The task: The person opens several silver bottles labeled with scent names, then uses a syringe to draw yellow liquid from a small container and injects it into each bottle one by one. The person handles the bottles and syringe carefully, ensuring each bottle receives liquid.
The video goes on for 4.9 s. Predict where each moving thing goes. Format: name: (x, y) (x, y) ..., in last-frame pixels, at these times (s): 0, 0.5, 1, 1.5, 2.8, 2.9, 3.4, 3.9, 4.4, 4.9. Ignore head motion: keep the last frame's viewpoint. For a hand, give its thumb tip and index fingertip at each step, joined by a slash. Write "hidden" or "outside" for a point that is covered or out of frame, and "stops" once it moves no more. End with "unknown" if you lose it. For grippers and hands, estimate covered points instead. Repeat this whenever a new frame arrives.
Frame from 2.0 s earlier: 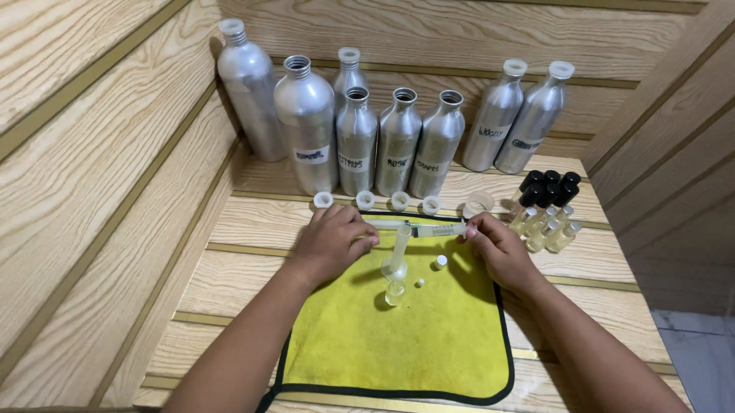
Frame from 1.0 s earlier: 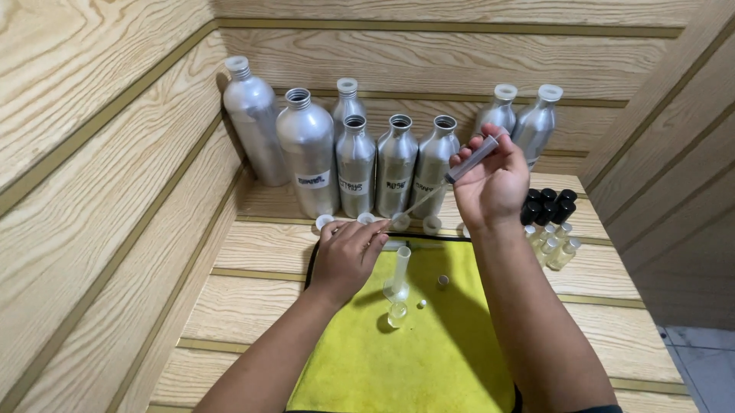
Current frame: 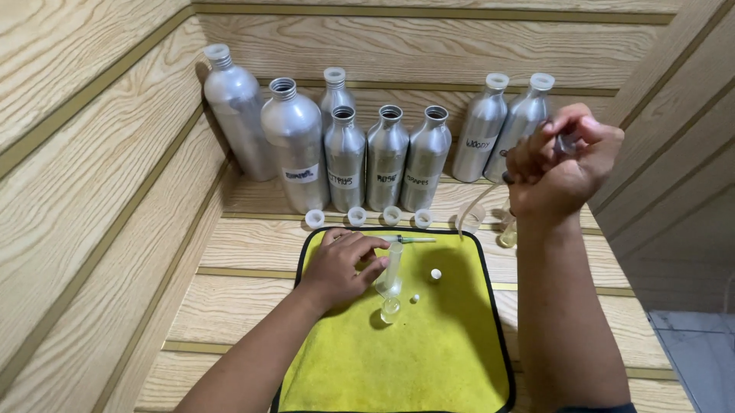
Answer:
clear plastic syringe with flexible tube: (549, 153) (564, 141) (566, 136) (521, 134) (530, 143) (529, 140) (522, 134) (546, 141) (552, 143) (525, 134)
small translucent graduated cylinder: (393, 268) (393, 268) (394, 269) (389, 253) stops
left hand: (388, 261)/(389, 249) (383, 268)/(391, 253) (391, 291)/(405, 269) (390, 272)/(389, 258) (387, 267)/(386, 249) (388, 267)/(385, 252) (388, 268)/(386, 249) (386, 269)/(391, 249) (386, 268)/(389, 249) (385, 269)/(385, 252)
right hand: (588, 124)/(551, 139) (594, 136)/(566, 132) (592, 135)/(570, 123) (541, 110)/(530, 107) (549, 114)/(523, 119) (548, 111)/(520, 116) (533, 108)/(511, 105) (570, 123)/(533, 105) (564, 126)/(543, 124) (533, 110)/(517, 110)

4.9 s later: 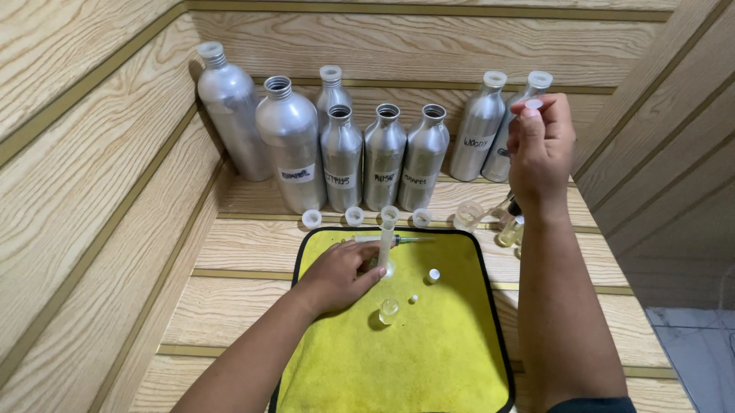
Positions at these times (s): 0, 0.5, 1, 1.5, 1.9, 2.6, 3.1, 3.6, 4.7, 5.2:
clear plastic syringe with flexible tube: (524, 132) (516, 132) (525, 137) (511, 130) (526, 142) (519, 130) (532, 139) (533, 135) (565, 142) (560, 140)
right hand: (531, 107)/(516, 108) (521, 105)/(501, 95) (534, 111)/(517, 105) (510, 106)/(492, 100) (539, 104)/(506, 113) (526, 106)/(509, 98) (556, 100)/(518, 105) (543, 113)/(528, 108) (605, 118)/(545, 126) (595, 126)/(556, 128)

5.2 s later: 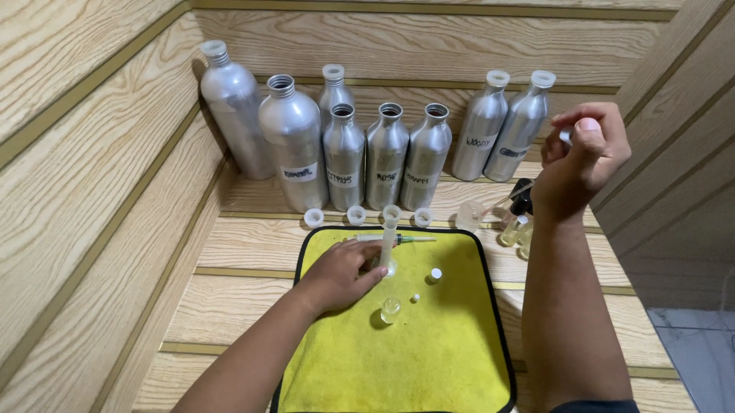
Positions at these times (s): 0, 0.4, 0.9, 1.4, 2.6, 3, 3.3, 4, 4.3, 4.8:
clear plastic syringe with flexible tube: (565, 140) (556, 131) (575, 145) (570, 154) (569, 150) (572, 151) (573, 140) (574, 152) (575, 156) (577, 129)
right hand: (600, 126)/(561, 127) (572, 112)/(551, 112) (611, 143)/(577, 118) (608, 145)/(551, 146) (618, 154)/(546, 136) (597, 144)/(559, 145) (593, 143)/(584, 125) (623, 165)/(557, 123) (599, 151)/(568, 145) (618, 114)/(623, 102)

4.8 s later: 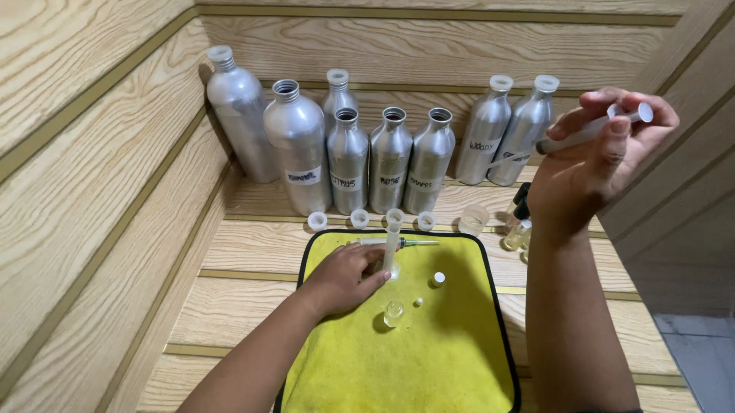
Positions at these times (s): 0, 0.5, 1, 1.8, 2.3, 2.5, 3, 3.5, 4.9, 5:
clear plastic syringe with flexible tube: (580, 134) (655, 89) (570, 100) (513, 75) (502, 77) (508, 73) (519, 72) (512, 81) stops
right hand: (620, 119)/(625, 107) (709, 123)/outside (621, 103)/(617, 91) (546, 56)/(542, 52) (539, 45)/(530, 44) (553, 38)/(539, 28) (597, 51)/(530, 24) (555, 50)/(538, 40) (583, 53)/(539, 29) (563, 56)/(543, 34)

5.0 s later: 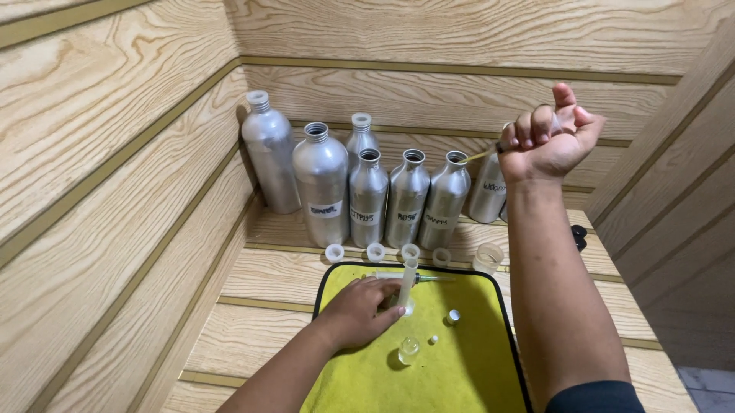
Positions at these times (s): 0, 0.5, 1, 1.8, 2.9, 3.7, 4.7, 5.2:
clear plastic syringe with flexible tube: (532, 131) (528, 126) (532, 135) (530, 152) (529, 147) (531, 155) (524, 148) (531, 148)
right hand: (575, 110)/(556, 91) (569, 101)/(555, 96) (614, 126)/(546, 99) (611, 150)/(562, 129) (588, 137)/(569, 119) (617, 154)/(560, 128) (562, 142)/(558, 135) (587, 137)/(584, 114)

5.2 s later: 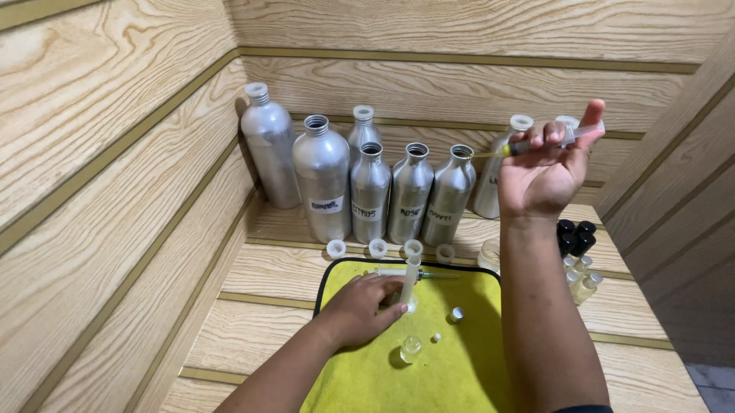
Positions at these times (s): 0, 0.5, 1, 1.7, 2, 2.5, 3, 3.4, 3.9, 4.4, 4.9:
clear plastic syringe with flexible tube: (540, 142) (545, 146) (539, 148) (539, 140) (543, 145) (567, 143) (553, 148) (545, 147) (546, 142) (558, 148) (551, 149)
right hand: (599, 130)/(596, 106) (645, 158)/(582, 110) (628, 147)/(576, 114) (585, 129)/(579, 122) (609, 133)/(590, 106) (683, 157)/(612, 105) (653, 151)/(591, 120) (599, 143)/(586, 132) (596, 127)/(589, 118) (656, 151)/(602, 103) (656, 149)/(589, 119)

